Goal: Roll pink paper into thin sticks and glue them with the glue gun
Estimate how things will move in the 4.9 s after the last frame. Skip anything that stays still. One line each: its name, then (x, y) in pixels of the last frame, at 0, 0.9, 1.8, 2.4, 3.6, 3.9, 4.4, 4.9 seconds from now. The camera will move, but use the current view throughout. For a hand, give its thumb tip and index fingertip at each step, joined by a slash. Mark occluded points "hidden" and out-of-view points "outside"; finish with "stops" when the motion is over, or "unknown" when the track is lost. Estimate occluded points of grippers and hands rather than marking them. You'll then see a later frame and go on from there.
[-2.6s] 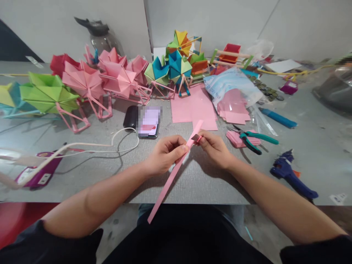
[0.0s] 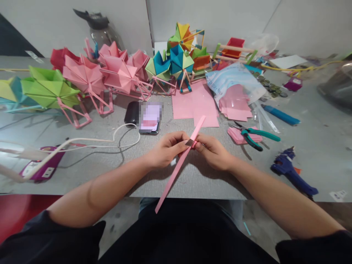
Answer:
narrow folded pink paper strip: (181, 162) (180, 161) (173, 151) (174, 147) (171, 142) (163, 124) (169, 117) (169, 117)
small pink craft knife: (193, 144) (191, 149) (196, 152) (270, 197) (205, 162) (209, 141) (237, 154) (237, 154)
long pink paper sheet: (205, 106) (205, 106) (205, 106) (205, 106) (205, 106) (205, 106) (203, 126) (198, 161)
left hand: (194, 144)/(185, 149) (194, 142)/(186, 150) (182, 125)/(176, 135) (181, 123)/(175, 133) (177, 113)/(176, 111) (179, 103)/(180, 95) (178, 148)/(179, 137) (180, 152)/(187, 146)
right hand: (194, 144)/(189, 151) (190, 149)/(186, 155) (185, 155)/(186, 162) (268, 204)/(273, 204) (213, 166)/(203, 157) (215, 143)/(208, 136) (190, 153)/(190, 135) (206, 198)/(204, 189)

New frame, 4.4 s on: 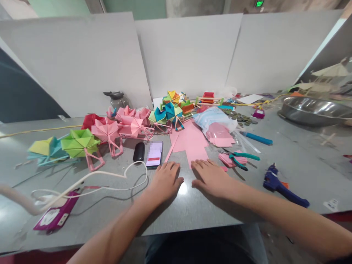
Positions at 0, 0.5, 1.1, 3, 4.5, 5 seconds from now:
long pink paper sheet: (197, 156) (198, 186) (211, 195) (175, 208) (189, 217) (186, 232)
left hand: (181, 178)/(180, 168) (183, 182)/(188, 175) (193, 202)/(192, 181) (160, 216)/(165, 217) (176, 219)/(165, 198) (182, 236)/(161, 212)
right hand: (192, 182)/(190, 165) (214, 227)/(211, 218) (241, 225)/(227, 220) (268, 233)/(270, 235) (220, 243)/(224, 239) (218, 246)/(224, 249)

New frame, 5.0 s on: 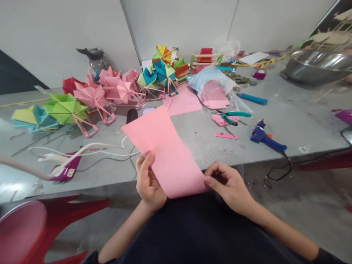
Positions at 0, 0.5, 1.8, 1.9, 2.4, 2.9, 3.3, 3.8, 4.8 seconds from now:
long pink paper sheet: (171, 161) (185, 153) stops
left hand: (172, 173)/(152, 156) (161, 160)/(165, 157) (177, 166)/(178, 169) (177, 167)/(178, 169) (173, 165)/(169, 167) (168, 164)/(161, 170) (164, 164)/(158, 171) (159, 164)/(160, 164) (192, 167)/(191, 164)
right hand: (201, 177)/(206, 180) (205, 159)/(206, 155) (196, 167)/(193, 170) (195, 167)/(194, 170) (195, 162)/(197, 165) (195, 159)/(201, 163) (204, 157)/(211, 162) (223, 155)/(226, 159) (212, 159)/(208, 162)

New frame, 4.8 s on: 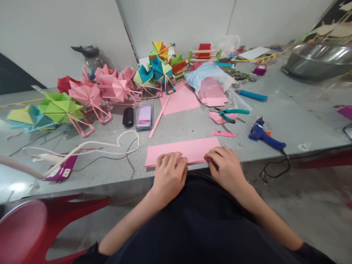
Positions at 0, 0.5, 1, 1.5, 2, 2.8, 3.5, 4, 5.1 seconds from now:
left hand: (188, 166)/(188, 163) (202, 186)/(195, 161) (177, 179)/(173, 163) (152, 177)/(150, 167) (169, 172)/(170, 168) (166, 166)/(167, 170) (166, 167)/(167, 169) (166, 167)/(166, 169) (150, 170)/(158, 169)
right hand: (209, 158)/(206, 160) (210, 158)/(204, 160) (210, 158)/(204, 161) (213, 161)/(202, 164) (213, 169)/(204, 165) (210, 160)/(210, 165) (195, 171)/(183, 164) (185, 177)/(177, 168) (217, 172)/(211, 162)

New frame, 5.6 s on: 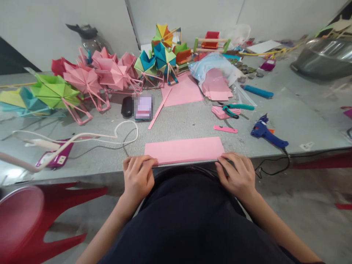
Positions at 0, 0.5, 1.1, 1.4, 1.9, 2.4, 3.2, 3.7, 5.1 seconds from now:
left hand: (146, 165)/(157, 162) (170, 165)/(174, 167) (180, 162)/(179, 165) (177, 160)/(176, 164) (177, 159)/(171, 163) (178, 159)/(171, 164) (193, 164)/(206, 159) (204, 166)/(209, 156) (204, 165)/(207, 153)
right hand: (218, 163)/(216, 159) (212, 161)/(206, 159) (215, 161)/(205, 160) (209, 159)/(205, 160) (209, 153)/(211, 158) (207, 151)/(215, 157) (213, 152)/(214, 157) (215, 152)/(216, 156) (207, 164)/(206, 148)

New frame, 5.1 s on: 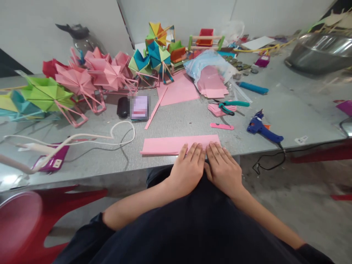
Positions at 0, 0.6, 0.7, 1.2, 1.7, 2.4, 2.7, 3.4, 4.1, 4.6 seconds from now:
left hand: (201, 163)/(204, 151) (185, 168)/(184, 151) (182, 169)/(180, 150) (167, 170)/(162, 150) (156, 167)/(145, 149) (168, 161)/(168, 166) (167, 161)/(168, 166) (167, 156)/(167, 159) (184, 168)/(186, 157) (184, 170)/(185, 156)
right hand: (205, 161)/(203, 146) (199, 161)/(205, 146) (200, 161)/(204, 146) (200, 160)/(205, 146) (200, 161)/(204, 145) (200, 160)/(195, 157) (201, 159)/(194, 159) (200, 154)/(196, 158) (196, 164)/(191, 154) (199, 167)/(197, 153)

